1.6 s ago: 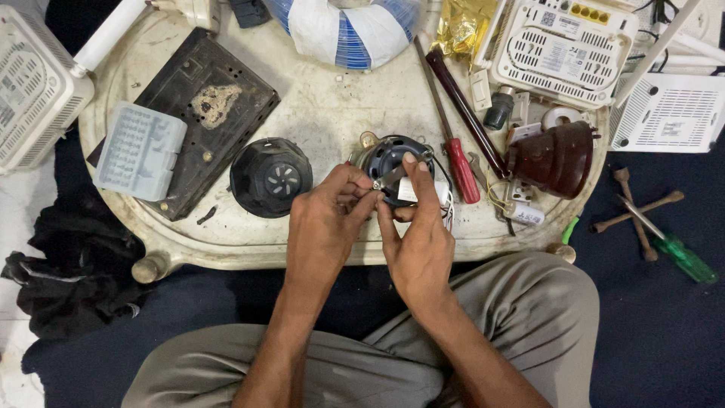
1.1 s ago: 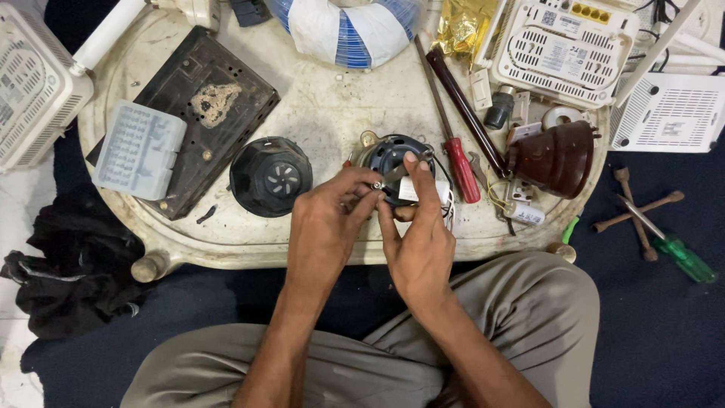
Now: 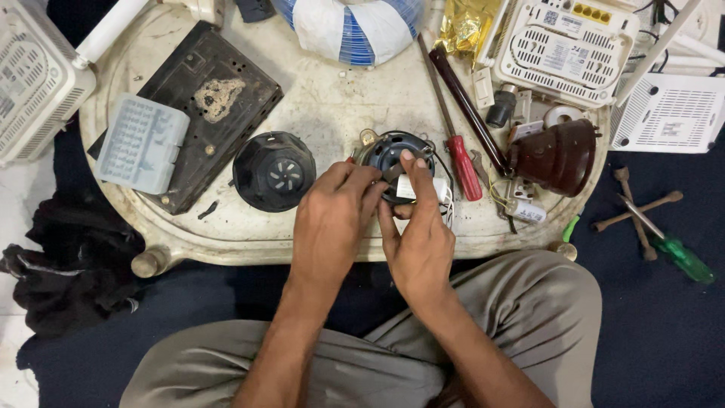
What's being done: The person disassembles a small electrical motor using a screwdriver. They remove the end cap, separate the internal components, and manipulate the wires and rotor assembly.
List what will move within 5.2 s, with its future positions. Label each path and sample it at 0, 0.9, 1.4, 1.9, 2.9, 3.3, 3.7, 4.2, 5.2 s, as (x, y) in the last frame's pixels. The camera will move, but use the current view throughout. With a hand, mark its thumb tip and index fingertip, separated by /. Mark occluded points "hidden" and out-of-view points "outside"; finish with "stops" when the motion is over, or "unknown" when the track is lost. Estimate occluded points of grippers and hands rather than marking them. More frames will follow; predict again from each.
round black electric motor: (399, 164) (400, 171) (404, 170) (408, 168) (412, 169) (415, 171) (415, 174) (411, 167) (395, 173)
white cylindrical capacitor with clamp: (412, 187) (417, 189) (431, 184) (430, 183) (433, 184) (440, 189) (437, 199) (422, 204) (375, 223)
bent metal strip bracket: (393, 172) (395, 175) (412, 171) (414, 169) (415, 163) (420, 165) (422, 172) (416, 168) (371, 137)
left hand: (380, 186)/(373, 174) (368, 178)/(353, 179) (351, 220)/(343, 220) (399, 197)/(397, 171) (389, 175)/(389, 145) (408, 179)/(405, 158) (396, 170)/(400, 153) (382, 165)/(386, 153) (348, 166)/(355, 159)
right hand: (383, 203)/(422, 162) (383, 206)/(426, 161) (397, 198)/(448, 156) (401, 200)/(448, 156) (406, 204)/(441, 154) (406, 206)/(459, 152) (403, 209)/(450, 164) (394, 211)/(455, 161) (378, 228)/(385, 199)

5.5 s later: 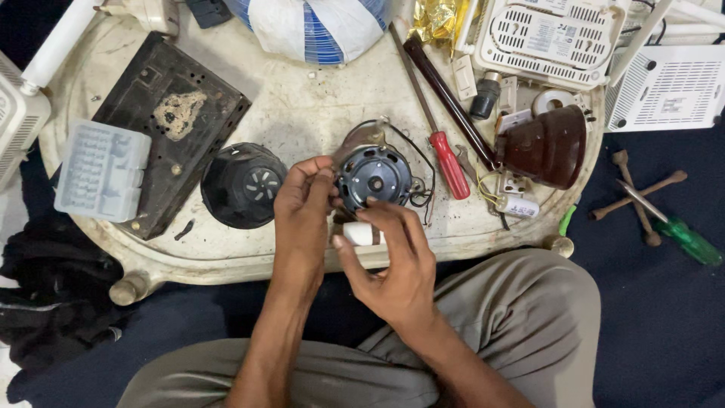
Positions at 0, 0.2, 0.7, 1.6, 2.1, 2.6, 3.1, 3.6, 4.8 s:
round black electric motor: (374, 178) (373, 182) (379, 186) (387, 180) (389, 179) (371, 181) (366, 162) (370, 158) (359, 161)
white cylindrical capacitor with clamp: (360, 233) (374, 236) (387, 245) (410, 229) (410, 231) (384, 237) (368, 194) (378, 175) (350, 174)
bent metal strip bracket: (353, 138) (356, 151) (357, 204) hidden hidden (295, 163) stops
left hand: (326, 174)/(334, 165) (328, 174)/(338, 167) (319, 172)/(331, 170) (292, 157)/(289, 160) (336, 184)/(335, 164) (375, 212)/(347, 146) (344, 163)/(348, 150) (364, 191)/(353, 165) (363, 181)/(356, 177)
right hand: (345, 238)/(365, 209) (364, 224)/(410, 182) (390, 202)/(414, 164) (402, 183)/(422, 152) (404, 186)/(422, 152) (388, 210)/(400, 154) (391, 204)/(392, 166) (384, 202)/(394, 157) (370, 203)/(386, 153)

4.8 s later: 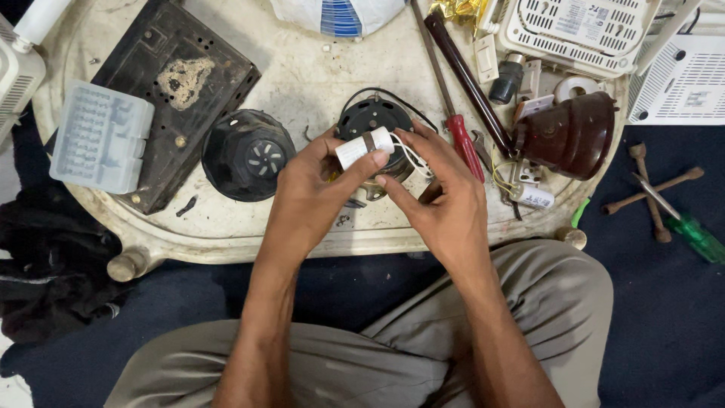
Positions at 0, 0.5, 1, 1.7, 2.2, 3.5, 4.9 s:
white cylindrical capacitor with clamp: (365, 148) (381, 170) (389, 193) (395, 207) (390, 207) (394, 185) (430, 185)
left hand: (380, 157)/(370, 153) (379, 167)/(380, 160) (386, 194)/(388, 183) (380, 195)/(391, 170) (386, 188)/(393, 168) (379, 172)/(384, 155) (394, 168)/(396, 142)
right hand: (384, 181)/(405, 128) (391, 184)/(407, 130) (399, 190)/(411, 142) (396, 221)/(418, 169) (391, 220)/(404, 176) (404, 200)/(408, 159) (441, 162)/(431, 147)

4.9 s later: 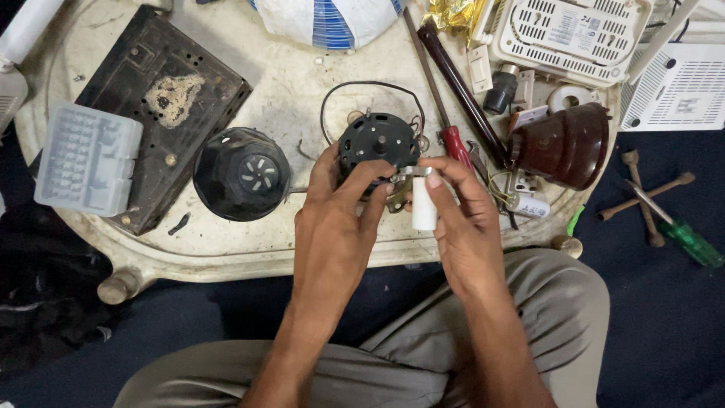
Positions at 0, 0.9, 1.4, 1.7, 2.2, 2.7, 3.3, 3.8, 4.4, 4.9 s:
round black electric motor: (378, 150) (377, 153) (376, 156) (377, 155) (374, 154) (376, 158) (384, 155) (392, 156) (383, 155) (384, 157)
white cylindrical capacitor with clamp: (424, 202) (460, 186) (449, 191) (434, 199) (433, 215) hidden hidden hidden hidden hidden
left hand: (386, 188)/(388, 162) (390, 189)/(387, 163) (387, 193)/(383, 173) (386, 192)/(380, 173) (374, 188)/(369, 167) (380, 194)/(383, 175) (389, 193)/(381, 178) (385, 203)/(371, 181) (382, 196)/(377, 177) (390, 199)/(369, 178)
right hand: (434, 179)/(424, 163) (475, 168)/(467, 149) (437, 183)/(452, 160) (431, 187)/(443, 171) (436, 196)/(438, 183) (385, 214)/(397, 155) (380, 197)/(400, 163) (378, 201)/(405, 168) (368, 199)/(395, 166) (375, 199)/(406, 160)

